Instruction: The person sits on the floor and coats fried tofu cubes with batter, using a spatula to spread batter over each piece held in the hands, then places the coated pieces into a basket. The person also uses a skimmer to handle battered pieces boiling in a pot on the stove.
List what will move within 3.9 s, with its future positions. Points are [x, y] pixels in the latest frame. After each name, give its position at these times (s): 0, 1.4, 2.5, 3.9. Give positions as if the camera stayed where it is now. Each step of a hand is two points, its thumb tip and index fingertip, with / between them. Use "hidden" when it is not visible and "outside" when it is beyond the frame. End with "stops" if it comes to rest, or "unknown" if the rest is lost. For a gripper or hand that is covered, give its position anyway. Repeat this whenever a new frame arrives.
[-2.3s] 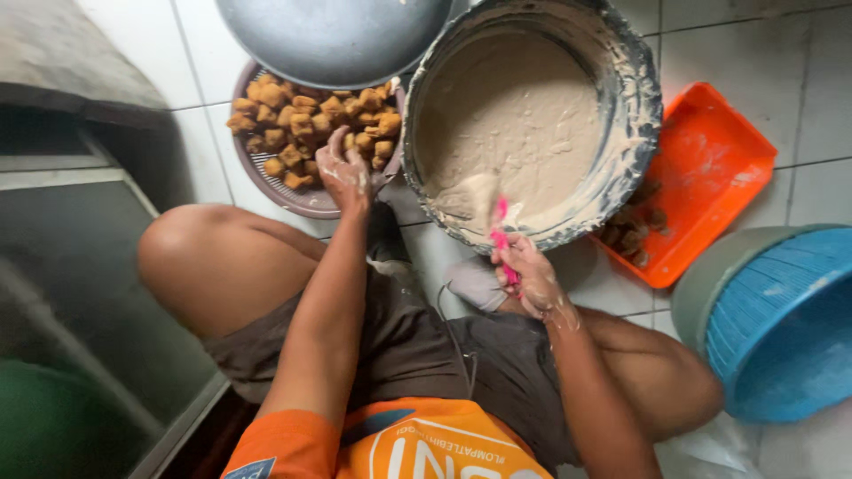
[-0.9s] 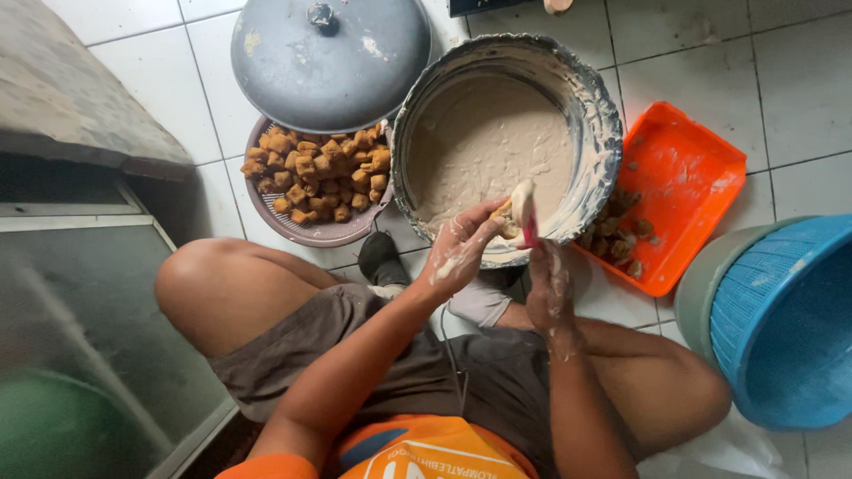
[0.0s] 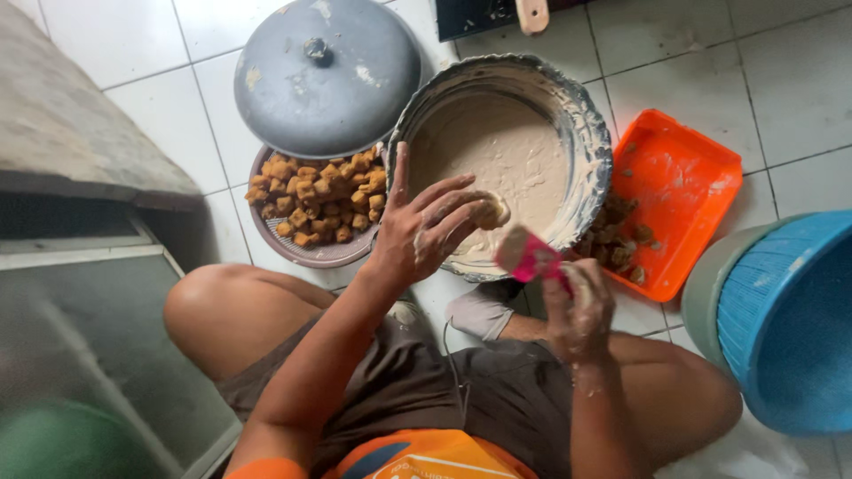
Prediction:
pink spatula: [530, 257] [691, 237] [470, 281] [536, 231]
fried tofu cube: [491, 210] [649, 244] hidden hidden
left hand: [480, 221]/[481, 205] [403, 214]/[396, 195] [372, 234]/[360, 232] [481, 249]/[484, 253]
right hand: [554, 272]/[551, 275] [652, 241]/[651, 246] [485, 293]/[491, 288] [516, 253]/[513, 260]

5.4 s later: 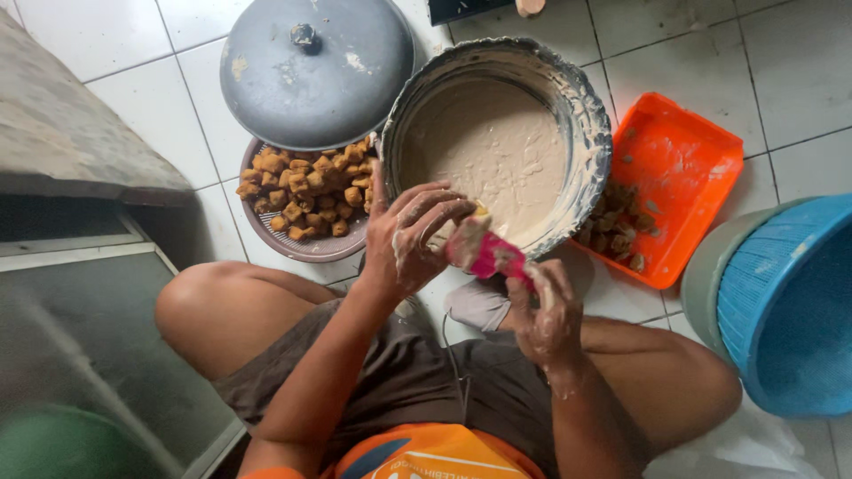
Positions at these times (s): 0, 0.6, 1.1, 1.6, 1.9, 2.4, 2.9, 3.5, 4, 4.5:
pink spatula: [490, 253] [551, 246] [689, 220] [513, 243] [490, 263] [491, 273] [534, 259] [538, 237] [548, 225] [555, 197]
fried tofu cube: [478, 214] [507, 268] [640, 235] hidden hidden hidden hidden hidden hidden hidden
fried tofu cube: hidden hidden hidden hidden hidden hidden hidden [477, 230] [506, 253] [512, 240]
left hand: [463, 225]/[468, 206] [504, 288]/[500, 258] [456, 238]/[454, 212] [358, 196]/[350, 186] [361, 205]/[350, 197] [350, 199]/[336, 190] [367, 213]/[351, 188] [470, 240]/[481, 220] [505, 260]/[510, 245] [495, 238]/[505, 228]
right hand: [518, 279]/[521, 276] [508, 282]/[521, 257] [636, 227]/[642, 233] [531, 254]/[533, 246] [510, 265]/[518, 264] [515, 283]/[505, 279] [536, 284]/[532, 275] [513, 266]/[521, 261] [518, 255]/[527, 254] [529, 235]/[530, 230]

